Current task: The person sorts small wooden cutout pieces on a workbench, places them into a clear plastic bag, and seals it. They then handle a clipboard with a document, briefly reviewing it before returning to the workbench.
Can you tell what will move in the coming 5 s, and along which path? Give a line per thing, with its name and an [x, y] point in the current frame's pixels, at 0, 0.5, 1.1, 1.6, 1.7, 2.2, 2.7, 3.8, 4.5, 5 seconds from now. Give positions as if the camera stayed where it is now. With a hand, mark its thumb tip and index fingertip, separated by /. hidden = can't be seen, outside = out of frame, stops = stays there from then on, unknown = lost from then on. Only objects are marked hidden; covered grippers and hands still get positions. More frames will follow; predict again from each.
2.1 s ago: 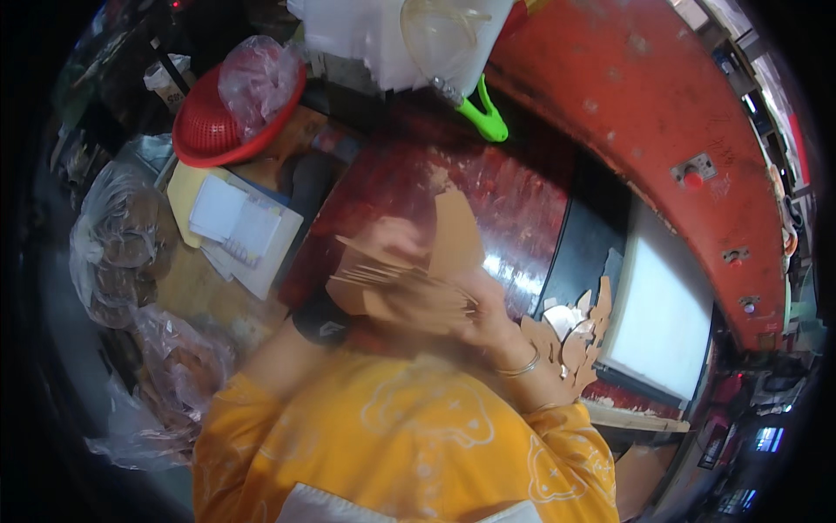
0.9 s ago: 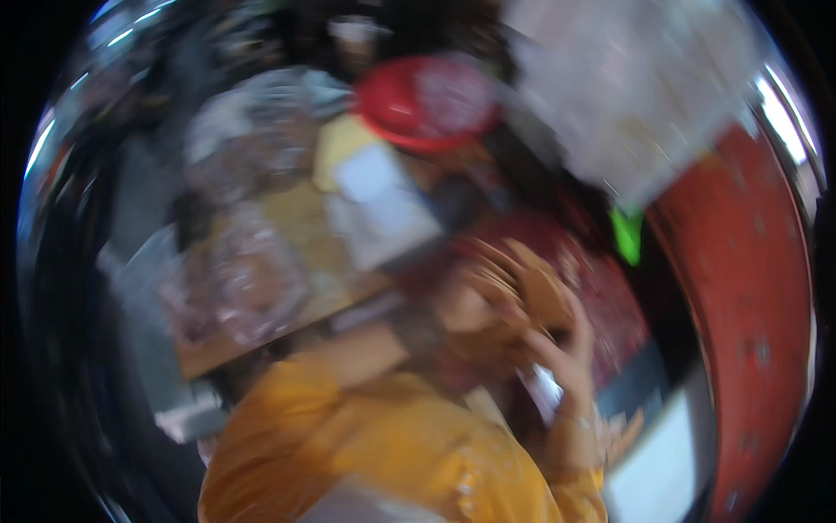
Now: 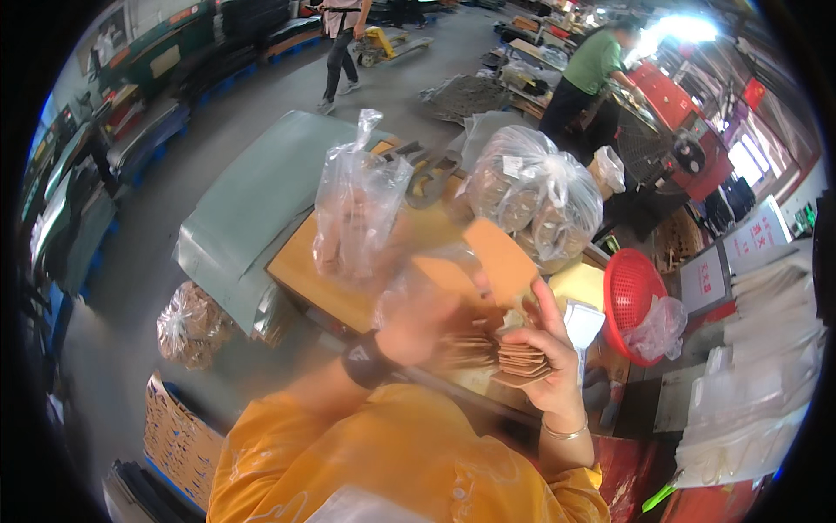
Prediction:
thick stack of tan cutouts: [486, 314] [435, 274] [470, 275] [446, 279] [449, 281] [537, 246] [555, 307] [444, 289] [436, 283] [437, 282]
open clear plastic bag: [411, 281] [411, 281] [411, 281] [411, 281] [411, 281] [411, 281] [439, 306] [449, 292] [434, 283] [428, 280]
left hand: [455, 296]/[480, 285] [363, 237]/[407, 223] [416, 262]/[437, 256] [461, 310]/[456, 272] [459, 310]/[456, 276] [515, 252]/[510, 210] [467, 298]/[459, 266] [412, 274]/[428, 266] [381, 263]/[400, 246] [380, 268]/[395, 261]
right hand: [492, 367]/[503, 331] [468, 328]/[473, 295] [524, 278]/[505, 244] [455, 276]/[456, 224] [457, 279]/[459, 224] [541, 273]/[517, 218] [570, 301]/[545, 298] [434, 279]/[428, 282] [424, 292]/[421, 292] [410, 304]/[418, 279]

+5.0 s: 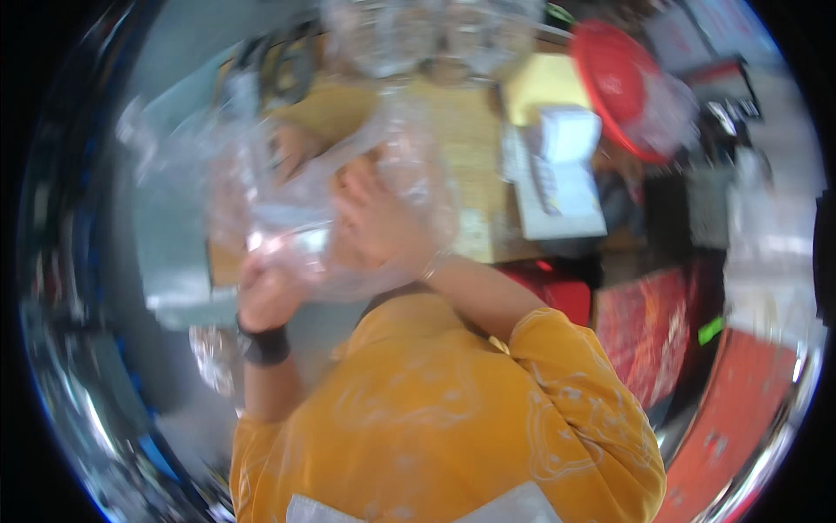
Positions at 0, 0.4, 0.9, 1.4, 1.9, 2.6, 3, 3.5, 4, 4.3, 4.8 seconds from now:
thick stack of tan cutouts: [355, 203] [475, 253] hidden hidden hidden hidden hidden hidden hidden hidden hidden
open clear plastic bag: [346, 203] [563, 279] stops
tan cutout with one broad tab: hidden hidden hidden [636, 471] [647, 448] [652, 398] [630, 396] [626, 393] [642, 382] [629, 310] [655, 344]
tan cutout with two broad tabs: hidden hidden hidden hidden hidden hidden [600, 449] [628, 451] [631, 426] [624, 380] [635, 380]
left hand: [266, 276]/[278, 247] [317, 203]/[214, 132] [622, 425]/[636, 423] [631, 454]/[634, 454] [649, 439]/[648, 450] [657, 391]/[652, 390] [642, 386]/[636, 386] [637, 383]/[635, 381] [649, 371]/[646, 374] [648, 303]/[650, 289] [605, 393]/[634, 383]
right hand: [350, 229]/[339, 197] [562, 278]/[572, 264] [593, 445]/[608, 450] [627, 474]/[638, 470] [650, 443]/[649, 425] [633, 447]/[644, 439] [589, 461]/[599, 458] [618, 471]/[621, 464] [647, 420]/[648, 417] [661, 374]/[672, 361] [620, 408]/[628, 399]

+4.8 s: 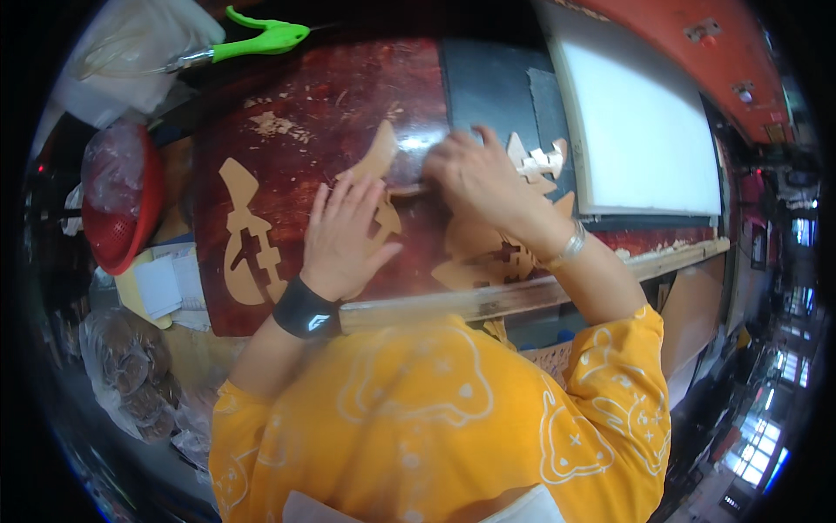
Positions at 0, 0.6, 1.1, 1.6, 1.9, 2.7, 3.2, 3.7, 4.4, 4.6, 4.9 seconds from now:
small stack of tan cutouts: [490, 248] [519, 242] [543, 248] [566, 189] [432, 155] [383, 215] [386, 209] [355, 181] [381, 202] [377, 159] [377, 159]
tan cutout with curved lobes: hidden hidden hidden hidden hidden hidden hidden [497, 213] [506, 215] [515, 217] [552, 228]
left hand: [394, 243]/[384, 182] [497, 247]/[515, 202] [520, 239]/[530, 236] [526, 173]/[544, 154] [384, 159]/[390, 154] [382, 168]/[366, 162] [380, 216]/[375, 160] [311, 154]/[326, 129] [369, 168]/[371, 147] [390, 153]/[363, 86] [521, 222]/[544, 186]
right hand: [444, 192]/[435, 168] [551, 255]/[580, 218] [556, 261]/[599, 223] [590, 172]/[584, 121] [481, 159]/[473, 123] [419, 182]/[417, 144] [387, 229]/[404, 173] [519, 208]/[533, 178] [555, 236]/[561, 226] [562, 231]/[567, 225] [572, 225]/[573, 213]

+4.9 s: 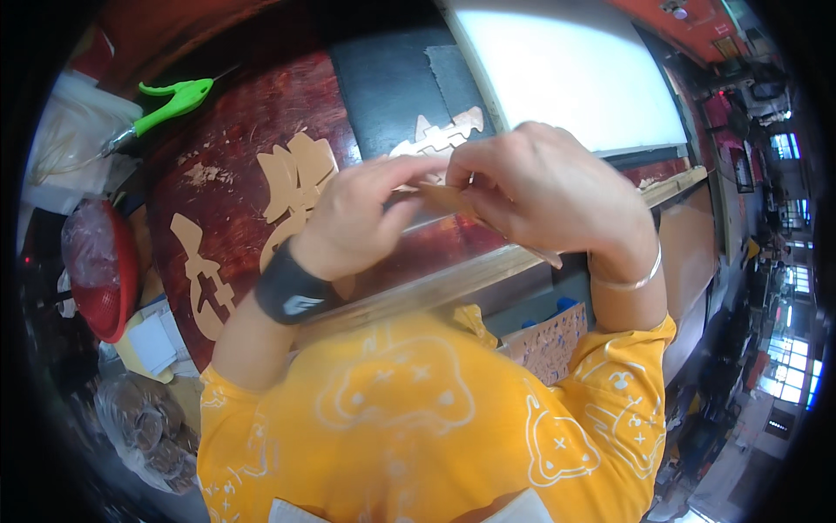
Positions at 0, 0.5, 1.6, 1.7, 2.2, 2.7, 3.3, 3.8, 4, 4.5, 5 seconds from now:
small stack of tan cutouts: [298, 190] [298, 190] [298, 190] [298, 190] [298, 190] [327, 219] [274, 165] [240, 202] [238, 188] [190, 159] [286, 213]
tan cutout with curved lobes: [451, 200] [314, 221] [293, 211] [299, 212] [376, 140] [417, 135] stops
left hand: [423, 202]/[438, 159] [298, 245]/[319, 216] [253, 253]/[262, 205] [247, 251]/[259, 204] [233, 148]/[236, 125] [316, 185]/[306, 148] [271, 176]/[267, 140] [219, 223]/[220, 173] [230, 195]/[232, 158] [237, 170]/[228, 101] [280, 183]/[276, 153]
right hand: [472, 190]/[474, 178] [368, 138]/[331, 168] [337, 154]/[325, 125] [339, 170]/[326, 138] [372, 158]/[371, 154] [351, 185]/[355, 141] [301, 176]/[304, 119] [289, 153]/[272, 150] [273, 158]/[263, 112] [231, 151]/[220, 117] [312, 145]/[302, 112]

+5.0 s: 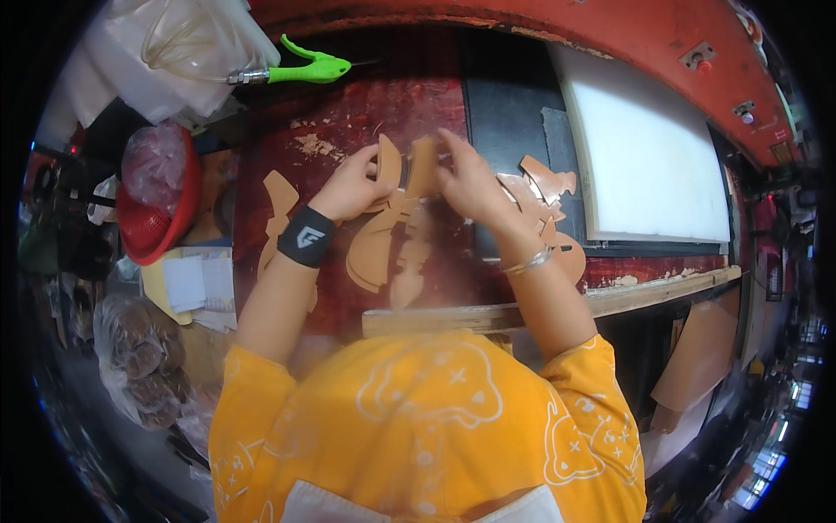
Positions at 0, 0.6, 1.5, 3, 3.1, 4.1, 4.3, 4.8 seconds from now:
tan cutout with curved lobes: [538, 183] [538, 183] [565, 175] hidden hidden hidden hidden hidden
tan notched cutout strip: hidden hidden hidden [537, 188] [537, 188] [522, 190] [529, 175] [426, 220]
left hand: [394, 182]/[394, 154] [365, 214]/[394, 163] [498, 204]/[494, 160] [389, 221]/[375, 177] [389, 220]/[376, 178] [427, 215]/[434, 185] [418, 210]/[422, 182] [429, 257]/[439, 241]
right hand: [439, 160]/[435, 127] [428, 204]/[417, 149] [545, 180]/[575, 143] [425, 192]/[435, 162] [426, 191]/[436, 161] [545, 206]/[555, 185] [547, 190]/[556, 171] [452, 226]/[451, 193]

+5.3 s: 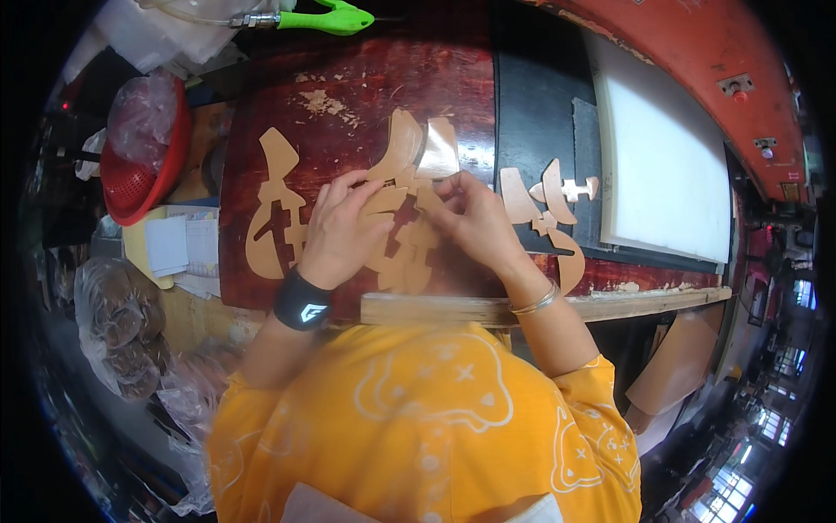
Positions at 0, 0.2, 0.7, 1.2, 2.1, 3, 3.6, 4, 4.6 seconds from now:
tan cutout with two tabs and a crescent: [546, 222] [546, 222] [546, 222] [519, 214] [442, 182] [407, 174] stops
tan notched cutout strip: [579, 190] [579, 190] [579, 190] [579, 190] [579, 190] [579, 190] [531, 207] [496, 206] [397, 263]
left hand: [380, 223]/[374, 181] [385, 231]/[380, 186] [389, 244]/[385, 194] [410, 224]/[420, 186] [405, 171]/[432, 168] [368, 173]/[360, 142] [375, 214]/[372, 189] [376, 209]/[374, 191] [368, 206]/[370, 191]
right hand: [434, 211]/[443, 197] [433, 213]/[445, 200] [432, 216]/[447, 203] [514, 253]/[532, 222] [484, 189]/[469, 167] [474, 180]/[490, 145] [523, 222]/[526, 202] [520, 204]/[518, 197] [454, 225]/[446, 220]

